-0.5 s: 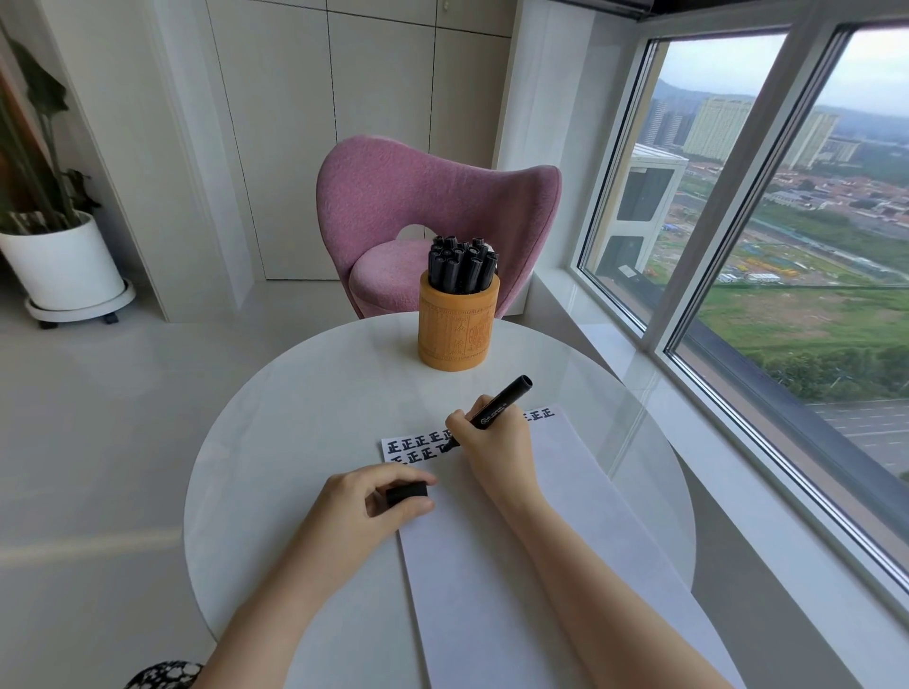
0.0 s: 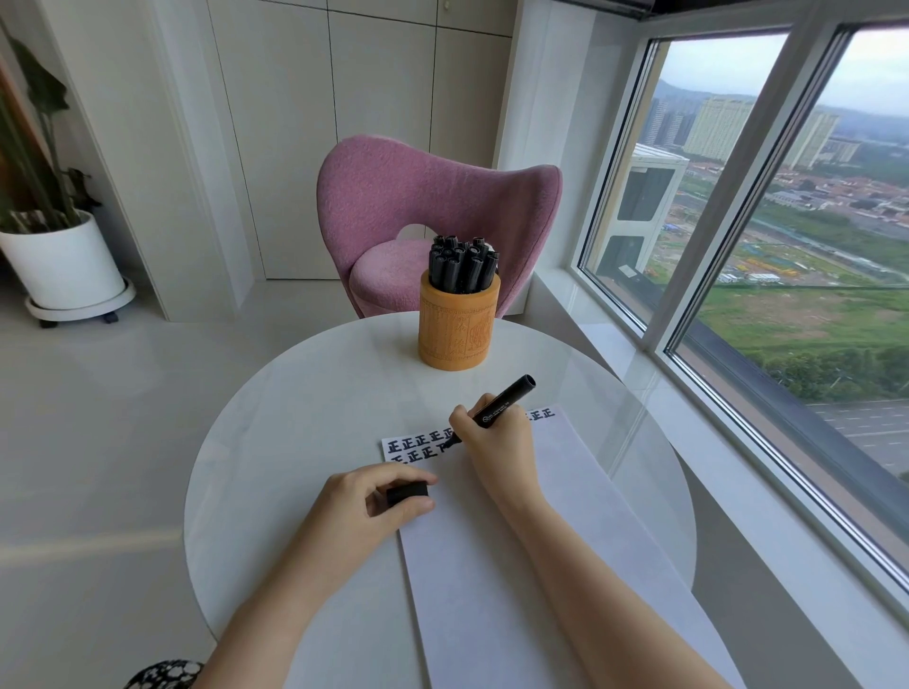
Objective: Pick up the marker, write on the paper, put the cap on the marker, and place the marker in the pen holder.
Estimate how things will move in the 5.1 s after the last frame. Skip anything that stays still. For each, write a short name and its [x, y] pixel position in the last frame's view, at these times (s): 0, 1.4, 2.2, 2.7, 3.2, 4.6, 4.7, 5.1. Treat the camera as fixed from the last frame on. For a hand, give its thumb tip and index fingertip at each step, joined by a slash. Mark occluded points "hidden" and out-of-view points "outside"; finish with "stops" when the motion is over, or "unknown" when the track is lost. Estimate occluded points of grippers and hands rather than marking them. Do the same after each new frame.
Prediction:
black marker: [491, 411] [492, 412] [495, 410] [517, 396] [509, 414] [476, 328] [499, 306] [533, 235]
black marker cap: [406, 493] [406, 494] [406, 494] [396, 472] [411, 451] [456, 321] [496, 278] [558, 212]
left hand: [433, 503]/[442, 484] [434, 504]/[442, 481] [432, 505]/[441, 485] [424, 480]/[411, 461] [435, 458]/[420, 443] [483, 324]/[471, 328] [478, 313]/[465, 304] [457, 289]/[417, 250]
right hand: [457, 412]/[474, 429] [457, 415]/[474, 432] [465, 417]/[479, 430] [488, 368]/[479, 402] [478, 400]/[496, 417] [473, 338]/[476, 334] [489, 303]/[497, 304] [532, 233]/[536, 233]

